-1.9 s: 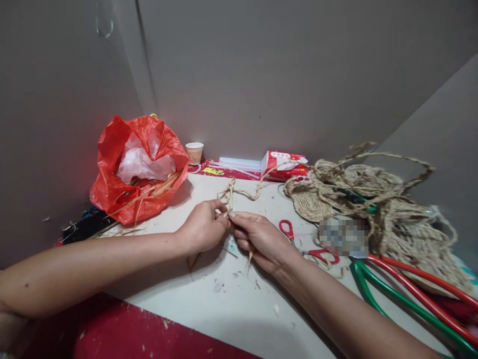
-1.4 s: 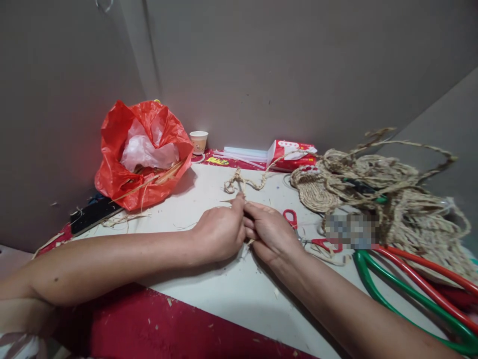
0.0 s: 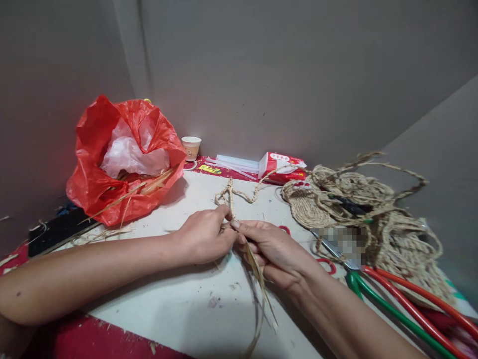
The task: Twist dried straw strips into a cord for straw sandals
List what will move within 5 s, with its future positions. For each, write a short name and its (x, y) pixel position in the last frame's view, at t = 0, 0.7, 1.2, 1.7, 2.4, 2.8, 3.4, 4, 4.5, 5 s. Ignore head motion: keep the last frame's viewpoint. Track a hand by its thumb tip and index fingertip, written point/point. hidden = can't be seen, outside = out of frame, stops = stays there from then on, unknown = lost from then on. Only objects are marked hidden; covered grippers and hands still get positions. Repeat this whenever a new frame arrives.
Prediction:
left hand: (230, 227)/(231, 225) (230, 224)/(229, 235) (231, 227)/(230, 236) (227, 225)/(231, 236) (232, 229)/(230, 240) (233, 229)/(230, 241) (236, 225)/(231, 236) (236, 229)/(233, 241) (226, 243)/(226, 245) (237, 288)/(233, 300)
right hand: (231, 222)/(240, 240) (229, 227)/(237, 238) (229, 225)/(235, 237) (229, 229)/(236, 238) (237, 231)/(242, 248) (232, 236)/(239, 258) (233, 238)/(249, 259) (230, 224)/(249, 244) (224, 226)/(242, 249) (228, 223)/(239, 240)

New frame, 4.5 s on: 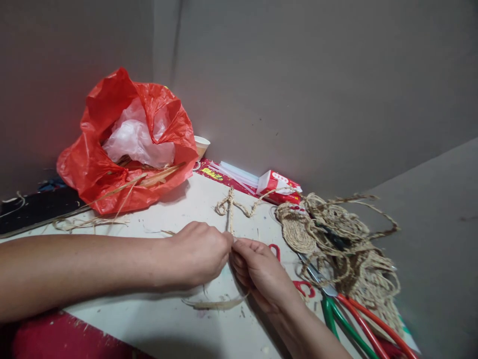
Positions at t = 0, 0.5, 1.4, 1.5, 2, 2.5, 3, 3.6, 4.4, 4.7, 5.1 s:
twisted straw cord with loose ends: (231, 225) (233, 226) (231, 228) (230, 229) (230, 231) (233, 230) (228, 226) (245, 229) (238, 230) (237, 230) (241, 229)
dried straw strip: hidden hidden hidden hidden hidden hidden hidden hidden hidden (118, 195) (193, 269)
left hand: (225, 253)/(223, 254) (237, 304)/(233, 315) (234, 241)/(227, 252) (235, 241)/(227, 251) (233, 241)/(223, 247) (242, 242)/(227, 246) (231, 249)/(226, 253) (228, 231)/(214, 239) (142, 179)/(134, 174) (146, 161)/(147, 158) (222, 216)/(206, 214)
right hand: (227, 236)/(241, 261) (233, 234)/(238, 251) (229, 244)/(230, 258) (230, 244)/(232, 258) (226, 251)/(226, 271) (253, 238)/(259, 265) (226, 238)/(237, 259) (240, 231)/(251, 250) (233, 234)/(243, 254) (234, 234)/(243, 256) (239, 234)/(249, 254)

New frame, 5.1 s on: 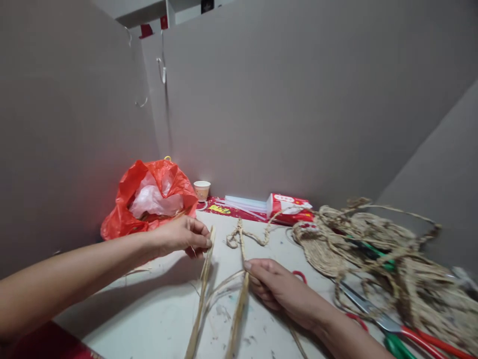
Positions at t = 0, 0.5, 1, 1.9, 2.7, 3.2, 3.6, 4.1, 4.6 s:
dried straw strip: (202, 296) (233, 318) (235, 329) (228, 329) (234, 327) stops
left hand: (217, 247)/(207, 247) (250, 269)/(240, 266) (249, 267)/(243, 266) (181, 205)/(177, 206) (249, 257)/(243, 261) (216, 230)/(212, 232) (245, 261)/(239, 261) (240, 267)/(243, 264) (235, 271)/(239, 283)
right hand: (241, 262)/(259, 283) (243, 259)/(258, 282) (244, 259)/(262, 279) (240, 260)/(263, 280) (240, 260)/(253, 282) (241, 262)/(258, 283) (242, 262)/(255, 280) (241, 262)/(253, 282) (237, 272)/(247, 290)

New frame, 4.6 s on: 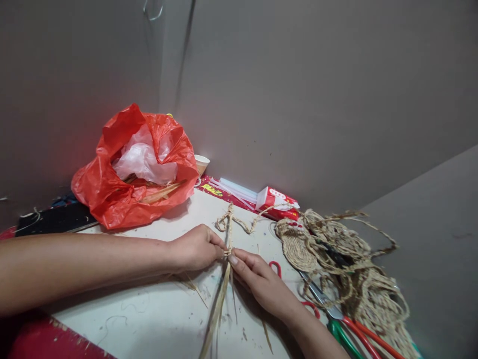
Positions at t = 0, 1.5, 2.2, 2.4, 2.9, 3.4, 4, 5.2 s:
dried straw strip: (217, 307) (224, 318) (230, 322) (230, 324) (237, 325) (231, 324) (229, 326) (234, 317)
left hand: (227, 256)/(228, 268) (225, 254)/(231, 242) (231, 266)/(227, 264) (230, 268)/(227, 269) (235, 258)/(225, 262) (234, 264)/(225, 258) (226, 269)/(224, 265) (227, 262)/(221, 267)
right hand: (228, 256)/(232, 273) (228, 253)/(240, 272) (225, 254)/(230, 278) (225, 259)/(231, 279) (226, 263)/(232, 277) (226, 260)/(237, 276) (224, 265)/(237, 278) (232, 265)/(241, 286)

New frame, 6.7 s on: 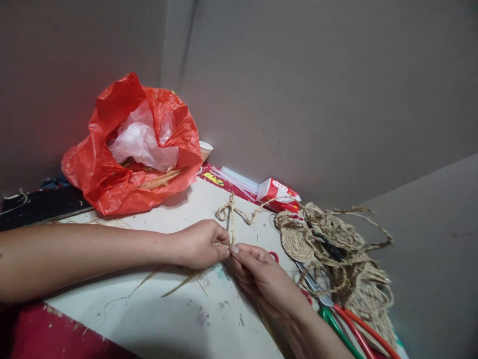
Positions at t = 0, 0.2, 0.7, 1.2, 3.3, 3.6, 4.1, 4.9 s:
twisted straw cord with loose ends: (232, 235) (230, 235) (232, 237) (229, 237) (222, 223) (226, 228) stops
dried straw strip: (258, 309) (247, 307) (222, 302) (241, 294) (206, 259) (175, 278) (164, 295) (166, 283)
left hand: (228, 254)/(224, 261) (227, 256)/(226, 270) (228, 258)/(228, 260) (224, 248)/(228, 263) (240, 262)/(214, 258) (236, 255)/(211, 246) (215, 244)/(205, 251) (232, 234)/(221, 242)
right hand: (230, 246)/(247, 270) (228, 244)/(234, 268) (230, 245)/(234, 264) (230, 248)/(232, 263) (220, 225)/(218, 256) (219, 235)/(211, 237) unknown

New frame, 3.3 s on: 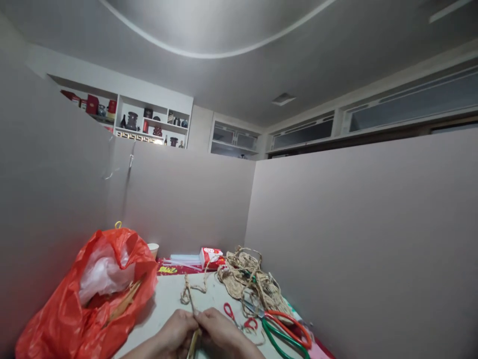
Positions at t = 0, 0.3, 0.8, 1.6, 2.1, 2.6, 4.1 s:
twisted straw cord with loose ends: (192, 305) (196, 309) (198, 313) (197, 311) (197, 319) (196, 324) (194, 318)
dried straw strip: (193, 344) outside outside outside outside outside outside
left hand: (209, 322)/(197, 336) (205, 319)/(193, 329) (194, 326)/(191, 339) (199, 307)/(197, 321) (202, 330)/(195, 340) (202, 331)/(197, 341) (205, 334)/(203, 346)
right hand: (192, 310)/(200, 337) (195, 320)/(191, 328) unknown

